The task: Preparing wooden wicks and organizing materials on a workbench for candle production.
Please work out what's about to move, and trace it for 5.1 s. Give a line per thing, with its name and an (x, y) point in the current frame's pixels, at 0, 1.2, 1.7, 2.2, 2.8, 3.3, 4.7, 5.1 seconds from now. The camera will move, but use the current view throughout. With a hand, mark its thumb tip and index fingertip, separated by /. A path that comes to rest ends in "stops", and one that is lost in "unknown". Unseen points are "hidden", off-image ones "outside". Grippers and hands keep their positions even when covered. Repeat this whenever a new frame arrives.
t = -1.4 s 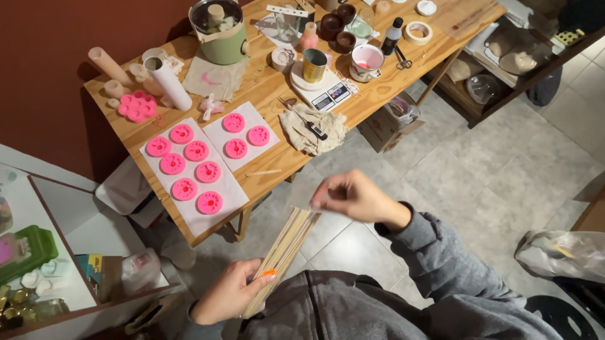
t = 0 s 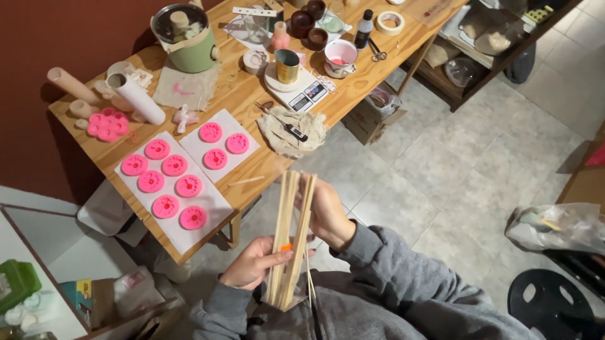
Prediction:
clear plastic bag of wooden skewers: (290, 240) (159, 207) (185, 173) (223, 159) (230, 169) (229, 169) (205, 186) (209, 173)
thin wooden skewer: (311, 281) (253, 137) stops
thin wooden skewer: hidden hidden hidden hidden (216, 149) (214, 137) (251, 122) (251, 122)
left hand: (290, 258)/(303, 247) (175, 231)/(183, 212) (196, 191)/(200, 180) (226, 177)/(230, 167) (227, 190)/(229, 188) (225, 190)/(229, 173) (211, 211)/(211, 200) (211, 192)/(214, 183)
right hand: (305, 177)/(294, 182) (271, 152)/(273, 153) (285, 125)/(287, 125) (206, 57)/(201, 59) (231, 101)/(225, 111) (219, 93)/(218, 93) (199, 77)/(194, 75) (192, 102)/(184, 102)

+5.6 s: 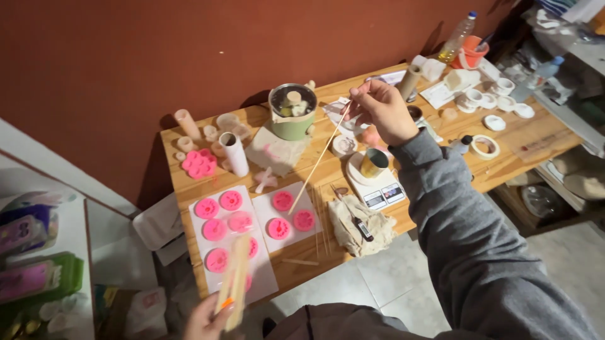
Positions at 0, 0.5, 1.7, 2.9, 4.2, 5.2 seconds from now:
clear plastic bag of wooden skewers: (233, 281) (236, 273) (276, 261) (239, 270) (290, 258) (296, 269)
thin wooden skewer: (320, 157) (324, 212) hidden (332, 212) hidden hidden
thin wooden skewer: hidden hidden (279, 252) (343, 200) hidden hidden
left hand: (232, 310)/(230, 293) (236, 309)/(237, 295) (265, 289)/(260, 273) (238, 308)/(235, 294) (298, 258)/(291, 261) (300, 277)/(295, 273)
right hand: (355, 93)/(358, 99) (320, 179)/(325, 181) (302, 221)/(294, 218) (330, 172)/(330, 172) (322, 218)/(323, 213) (323, 196)/(320, 199)

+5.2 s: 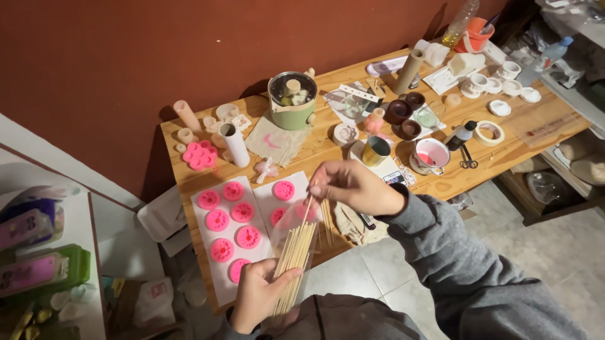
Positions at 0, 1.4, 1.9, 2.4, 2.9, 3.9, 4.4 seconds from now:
clear plastic bag of wooden skewers: (293, 264) (269, 256) (273, 259) (245, 273) (249, 268) (279, 264) (278, 273)
thin wooden skewer: hidden hidden (276, 249) (321, 164) (331, 203) hidden hidden
thin wooden skewer: hidden hidden hidden hidden hidden (282, 250) (301, 168)
left hand: (297, 273)/(292, 269) (272, 261)/(263, 262) (276, 268)/(266, 266) (250, 284)/(242, 286) (255, 282)/(252, 279) (281, 271)/(274, 272) (283, 271)/(282, 273)
right hand: (316, 192)/(314, 194) (280, 211)/(271, 208) (292, 226)/(287, 222) (353, 113)/(354, 113) (322, 170)/(326, 170) (293, 219)/(292, 212) (324, 110)/(325, 111)

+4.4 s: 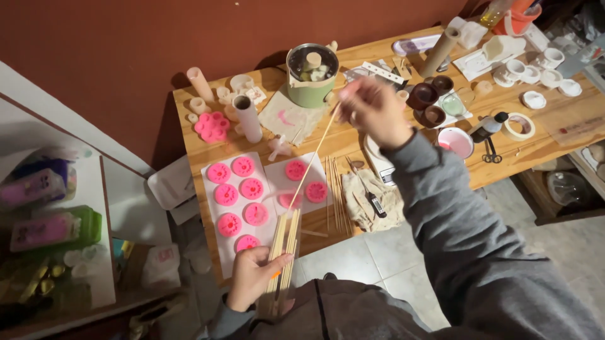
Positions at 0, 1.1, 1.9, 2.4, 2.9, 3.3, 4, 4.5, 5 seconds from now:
clear plastic bag of wooden skewers: (281, 260) (257, 228) (279, 234) (283, 242) stops
thin wooden skewer: (314, 157) (330, 197) hidden hidden hidden hidden hidden hidden hidden
thin wooden skewer: hidden hidden hidden (290, 239) (291, 222) (297, 191) (287, 218) (287, 221) hidden
thin wooden skewer: hidden hidden hidden hidden hidden hidden hidden (300, 212) (304, 161)
left hand: (286, 259)/(285, 259) (270, 215)/(262, 223) (286, 233)/(281, 230) (291, 238)/(286, 233) (293, 241)/(289, 236) (295, 243)/(292, 239) (294, 242)/(291, 236) (295, 244)/(293, 239) (288, 249)/(286, 244)
right hand: (343, 97)/(345, 98) (288, 145)/(288, 140) (297, 190)/(295, 181) (297, 208)/(299, 194) (297, 182)/(299, 176) (310, 139)/(314, 139) (296, 173)/(300, 169) (302, 164)/(308, 159) (321, 97)/(324, 97)

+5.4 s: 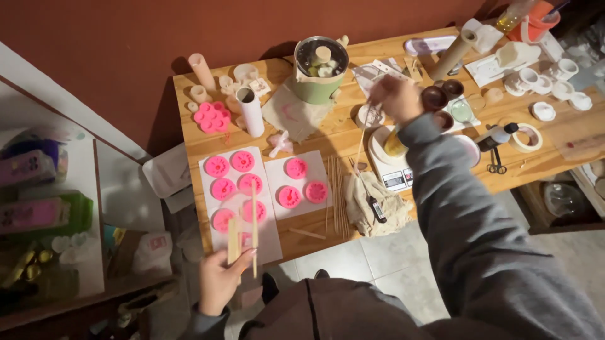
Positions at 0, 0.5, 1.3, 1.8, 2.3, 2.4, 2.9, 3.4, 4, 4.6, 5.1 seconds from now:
clear plastic bag of wooden skewers: (242, 246) (242, 253) (272, 251) (279, 250) (236, 249) (232, 249) (240, 253) (267, 251) (259, 242) (238, 245) (259, 248)
thin wooden skewer: (361, 144) (341, 188) hidden hidden hidden hidden hidden hidden hidden hidden hidden
thin wooden skewer: hidden hidden (291, 231) (298, 204) (358, 162) (352, 178) (341, 185) hidden hidden hidden hidden
thin wooden skewer: hidden hidden hidden hidden hidden hidden hidden (280, 234) (318, 149) (337, 189) hidden
left hand: (251, 254)/(249, 253) (252, 262)/(251, 258) (282, 260)/(281, 253) (288, 259)/(288, 250) (246, 257)/(245, 257) (243, 258)/(242, 256) (251, 263)/(250, 264) (275, 257)/(275, 249) (267, 257)/(262, 254) (245, 257)/(242, 248) (263, 251)/(264, 246)
right hand: (384, 79)/(382, 85) (336, 151)/(341, 150) (295, 180)/(300, 178) (304, 147)/(304, 145) (371, 87)/(367, 93) (351, 125)/(351, 129) (332, 149)/(339, 144) (288, 182)/(287, 180) (359, 79)/(358, 81) (334, 152)/(336, 154) (280, 170)/(275, 166)

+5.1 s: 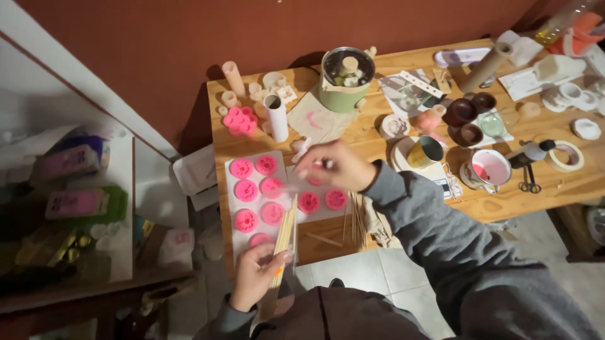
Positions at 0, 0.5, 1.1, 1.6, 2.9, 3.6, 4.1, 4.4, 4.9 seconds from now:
clear plastic bag of wooden skewers: (281, 253) (291, 256) (295, 268) (298, 269) (253, 264) (287, 250) (287, 264) (291, 267) (294, 265)
thin wooden skewer: hidden hidden (290, 259) (296, 255) (359, 200) hidden hidden hidden hidden
left hand: (285, 256)/(286, 251) (294, 265)/(287, 259) (302, 277)/(302, 269) (304, 278)/(303, 272) (256, 275)/(256, 274) (289, 252)/(285, 248) (290, 267)/(286, 261) (293, 270)/(293, 263) (296, 268)/(295, 262)
right hand: (306, 178)/(301, 174) (313, 230)/(306, 228) (304, 219)/(304, 218) (310, 212)/(308, 210) (355, 166)/(358, 163) (301, 205)/(294, 201) (316, 215)/(304, 219) (317, 199)/(309, 189) (319, 220)/(315, 218)

